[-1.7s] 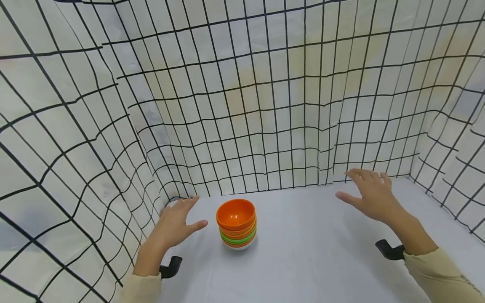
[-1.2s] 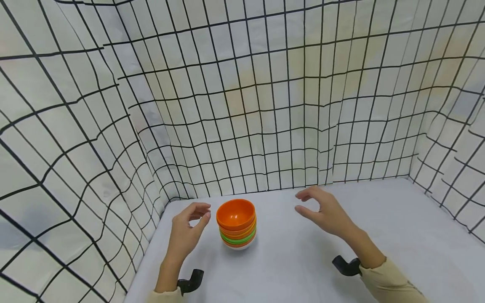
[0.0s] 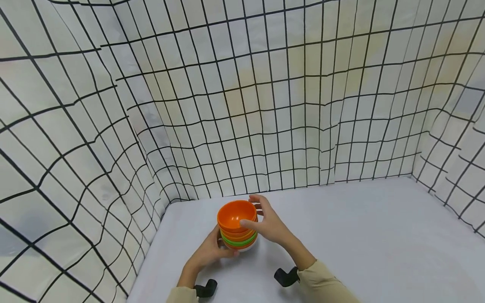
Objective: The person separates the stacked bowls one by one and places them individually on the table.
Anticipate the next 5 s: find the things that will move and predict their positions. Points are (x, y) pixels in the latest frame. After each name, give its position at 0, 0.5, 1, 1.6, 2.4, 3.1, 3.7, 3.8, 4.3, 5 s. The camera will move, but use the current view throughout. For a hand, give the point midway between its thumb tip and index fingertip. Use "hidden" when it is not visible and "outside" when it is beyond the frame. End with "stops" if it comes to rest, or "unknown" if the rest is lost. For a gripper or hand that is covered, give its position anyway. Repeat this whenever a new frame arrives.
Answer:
dark orange bowl: (236, 215) (237, 215) (236, 216) (237, 215) (236, 213) (241, 208) (253, 197) (255, 197) (271, 191) (309, 189)
right hand: (235, 207) (228, 209) (229, 210) (228, 210) (228, 210) (233, 204) (244, 194) (246, 194) (262, 188) (300, 186)

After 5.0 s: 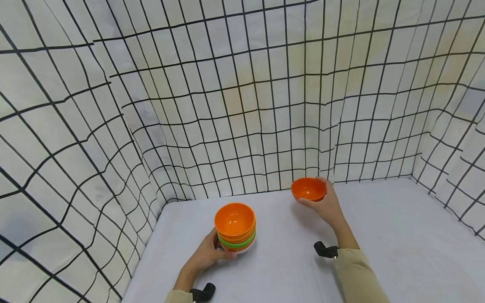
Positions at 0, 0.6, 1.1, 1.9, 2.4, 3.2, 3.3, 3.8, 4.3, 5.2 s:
dark orange bowl: (308, 190) (337, 194) (341, 197) (347, 193) stops
right hand: (299, 187) (328, 191) (333, 197) (340, 192) unknown

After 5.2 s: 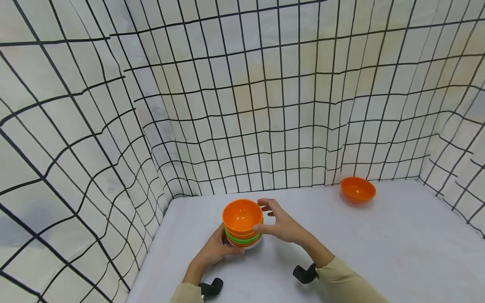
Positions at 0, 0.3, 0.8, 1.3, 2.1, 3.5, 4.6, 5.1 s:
light orange bowl: (242, 216) (243, 216) (242, 216) (242, 215) (249, 205) (285, 188) (310, 192) (317, 197)
right hand: (246, 212) (240, 213) (235, 213) (235, 213) (242, 203) (276, 187) (302, 190) (309, 195)

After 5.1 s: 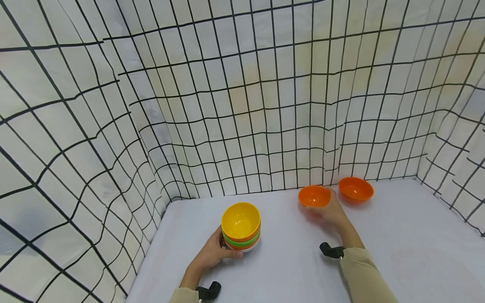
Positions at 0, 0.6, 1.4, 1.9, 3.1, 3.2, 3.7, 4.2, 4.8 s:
right hand: (307, 196) (310, 197) (308, 194) (309, 195) (310, 195) (310, 194) (308, 181) (274, 188) (243, 209)

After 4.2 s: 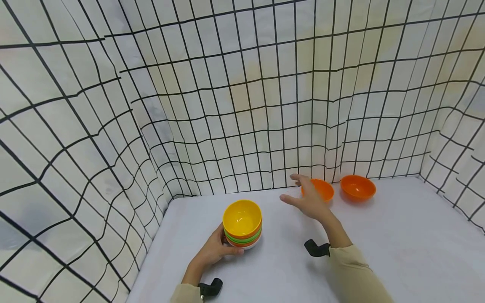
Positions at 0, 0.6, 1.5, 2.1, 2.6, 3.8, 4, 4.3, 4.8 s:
yellow bowl: (242, 219) (242, 219) (242, 219) (242, 219) (242, 218) (249, 207) (252, 203) (259, 197) (272, 194)
right hand: (276, 186) (245, 206) (236, 216) (235, 216) (235, 216) (242, 205) (245, 201) (252, 197) (264, 193)

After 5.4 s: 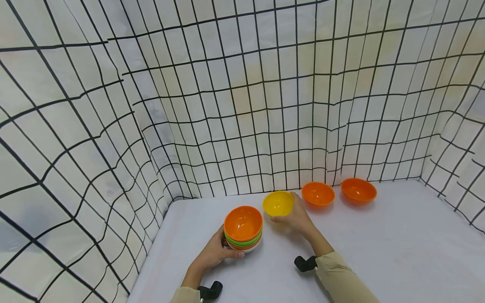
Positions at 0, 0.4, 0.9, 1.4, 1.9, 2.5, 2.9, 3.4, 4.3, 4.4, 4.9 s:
right hand: (270, 204) (273, 206) (273, 204) (273, 202) (274, 201) (273, 201) (274, 201) (274, 201) (266, 195) (258, 201) (238, 221)

